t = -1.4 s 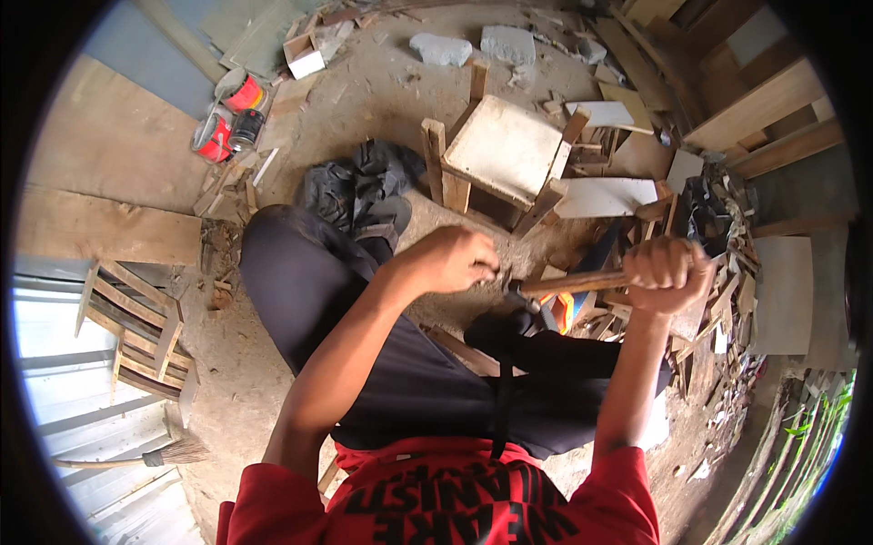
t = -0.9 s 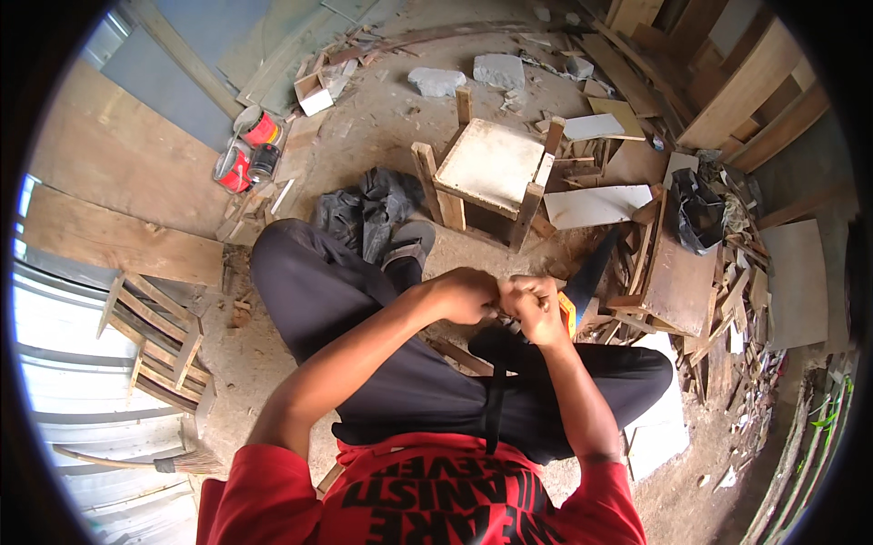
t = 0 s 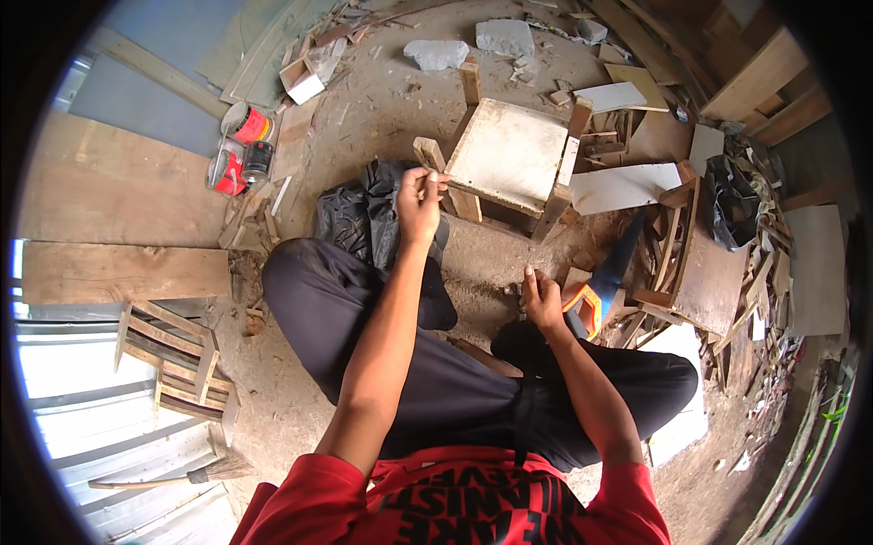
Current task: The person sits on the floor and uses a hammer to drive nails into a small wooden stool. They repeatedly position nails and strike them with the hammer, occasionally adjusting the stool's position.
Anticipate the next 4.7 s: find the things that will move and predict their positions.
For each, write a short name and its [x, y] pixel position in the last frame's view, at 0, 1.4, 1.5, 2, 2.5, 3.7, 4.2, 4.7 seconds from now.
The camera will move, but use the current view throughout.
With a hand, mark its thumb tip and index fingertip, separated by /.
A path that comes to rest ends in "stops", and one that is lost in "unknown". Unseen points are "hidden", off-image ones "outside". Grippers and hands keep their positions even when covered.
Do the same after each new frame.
claw hammer with wooden handle: [528, 290] [534, 302] [534, 301] [534, 304] [541, 312] [688, 331] [679, 335] [685, 327]
small metal nail: [447, 178] [443, 173] [443, 172] [445, 170] [486, 167] [666, 258] [690, 267] [692, 273]
left hand: [433, 175]/[432, 173] [440, 173]/[438, 168] [440, 173]/[438, 170] [444, 171]/[442, 166] [479, 161]/[484, 155] [671, 247]/[668, 237] [691, 261]/[689, 256] [686, 272]/[688, 266]
right hand: [528, 269]/[526, 287] [541, 302]/[552, 304] [539, 303]/[552, 304] [541, 315]/[549, 316] [549, 325]/[546, 316] [667, 335]/[662, 335] [659, 342]/[655, 348] [669, 336]/[656, 342]

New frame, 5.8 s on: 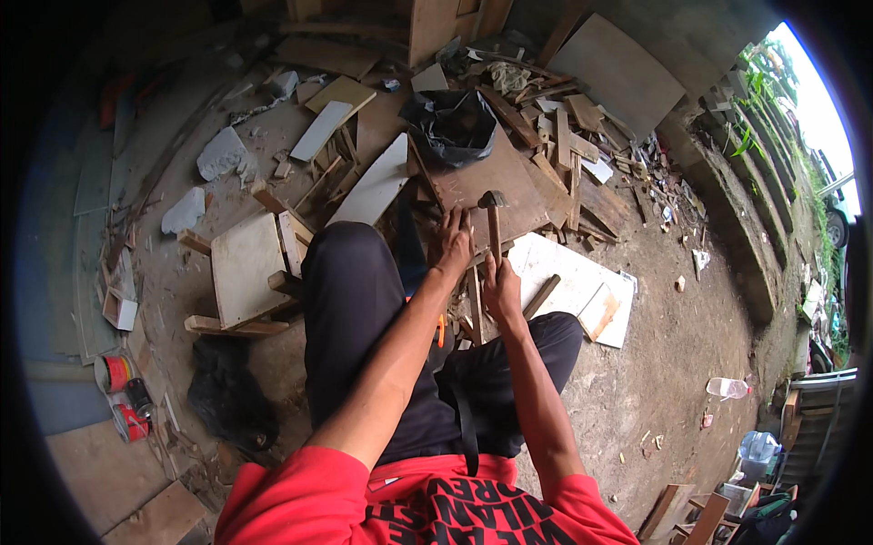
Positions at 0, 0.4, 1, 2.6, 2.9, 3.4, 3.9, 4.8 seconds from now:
claw hammer with wooden handle: [494, 234] [501, 219] [493, 236] [493, 238] [492, 240] [497, 231] [500, 217] [500, 216]

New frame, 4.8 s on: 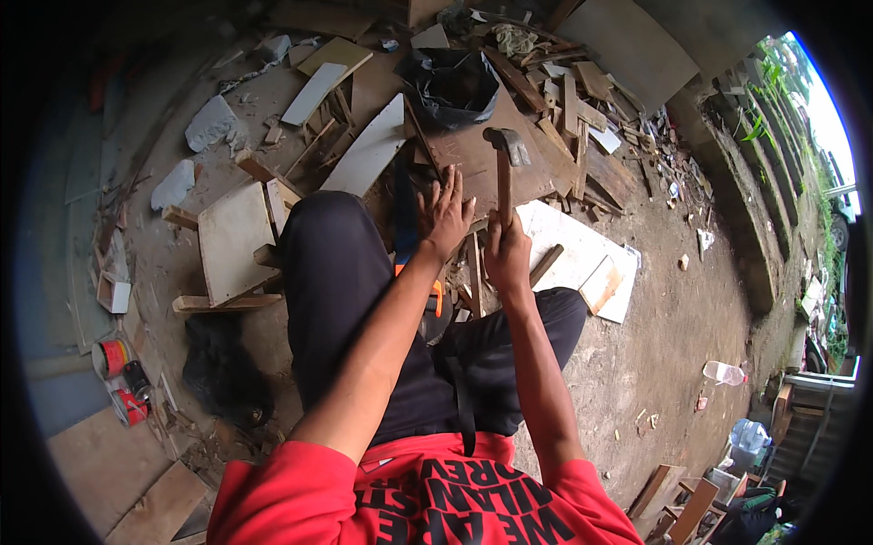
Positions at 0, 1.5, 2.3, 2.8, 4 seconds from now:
claw hammer with wooden handle: [505, 184] [482, 222] [404, 250] [395, 256] [259, 293]
small metal nail: [471, 174] [360, 251] [211, 291] [216, 283] [219, 286]
left hand: [473, 203]/[457, 173] [355, 264]/[348, 263] [210, 293]/[207, 287] [216, 286]/[211, 280] [221, 289]/[219, 284]
right hand: [493, 225]/[495, 225] [470, 239]/[462, 262] [399, 278]/[405, 299] [391, 281]/[402, 303] [272, 323]/[301, 327]

